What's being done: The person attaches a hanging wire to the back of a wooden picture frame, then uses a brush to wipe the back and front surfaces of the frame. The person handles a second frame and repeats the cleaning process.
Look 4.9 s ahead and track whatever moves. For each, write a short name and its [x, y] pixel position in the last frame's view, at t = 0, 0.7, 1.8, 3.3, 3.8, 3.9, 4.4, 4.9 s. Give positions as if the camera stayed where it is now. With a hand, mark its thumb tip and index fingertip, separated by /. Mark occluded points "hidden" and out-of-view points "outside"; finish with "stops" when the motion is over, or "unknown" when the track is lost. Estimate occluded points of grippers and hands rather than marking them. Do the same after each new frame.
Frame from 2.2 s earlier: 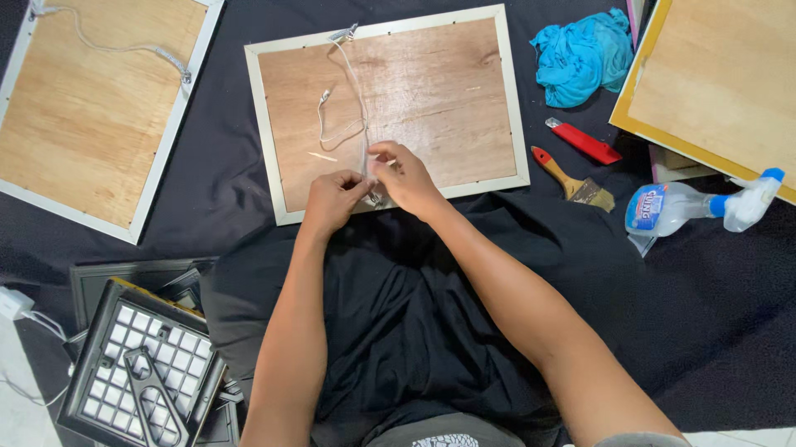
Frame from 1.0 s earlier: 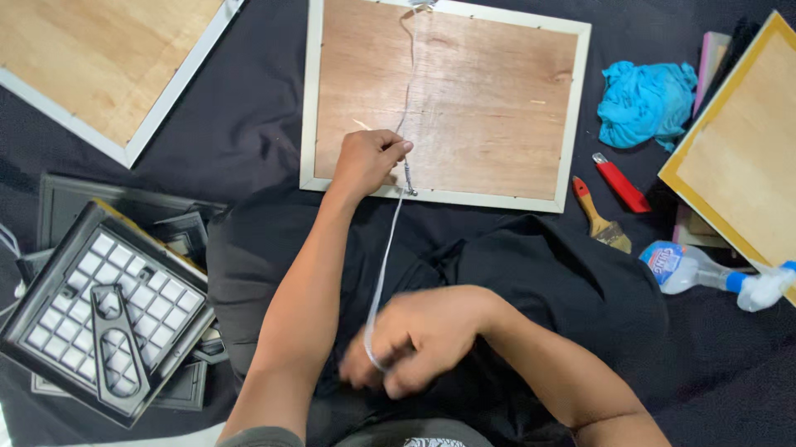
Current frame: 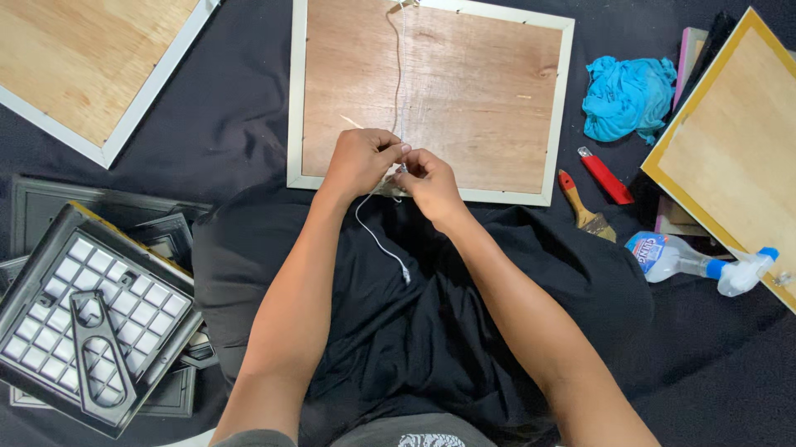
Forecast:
white hanging cord: [399, 165] [397, 148] [403, 161] [408, 149] [410, 150] [410, 152] [400, 146] [408, 140]
right hand: [394, 176]/[394, 164] [480, 152]/[488, 140] [392, 174]/[400, 172] [453, 184]/[448, 160] [415, 215]/[429, 200] [415, 217]/[424, 206] [368, 222]/[379, 221] [432, 166]/[434, 153]

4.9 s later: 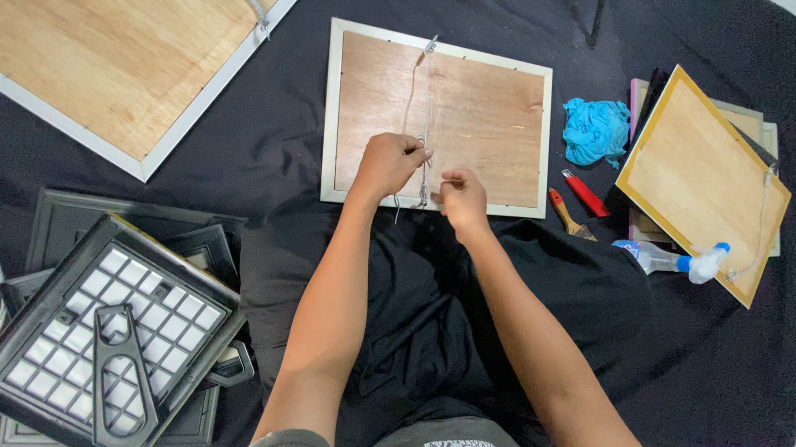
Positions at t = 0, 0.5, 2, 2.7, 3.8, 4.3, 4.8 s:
right hand: [443, 186]/[443, 175] [430, 236]/[440, 233] [422, 162]/[422, 165] [403, 168]/[418, 171] [421, 209]/[410, 194] [432, 221]/[434, 216] [427, 191]/[421, 182]

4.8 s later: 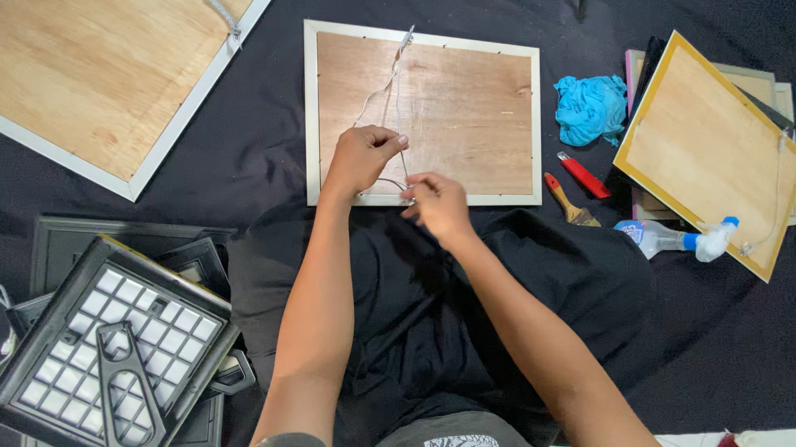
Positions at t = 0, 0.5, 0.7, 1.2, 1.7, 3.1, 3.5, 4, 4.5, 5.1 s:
white hanging cord: [402, 151] [404, 155] [406, 155] [408, 174] [401, 155] [407, 165] [399, 151] [415, 142] [400, 151] [399, 129]
left hand: [404, 141]/[401, 143] [409, 144]/[406, 148] [409, 142]/[406, 147] [409, 141]/[406, 147] [406, 143]/[407, 144] [409, 139]/[406, 145] [404, 136]/[398, 138] [413, 138]/[410, 141] [404, 135]/[408, 125] [392, 121]/[402, 112]
right hand: [415, 186]/[409, 178] [402, 183]/[413, 185] [438, 165]/[442, 173] [460, 273]/[445, 277] [397, 165]/[389, 157] [393, 282]/[402, 286] [348, 167]/[345, 157] [433, 200]/[430, 183] [427, 217]/[433, 217] [392, 176]/[381, 165]

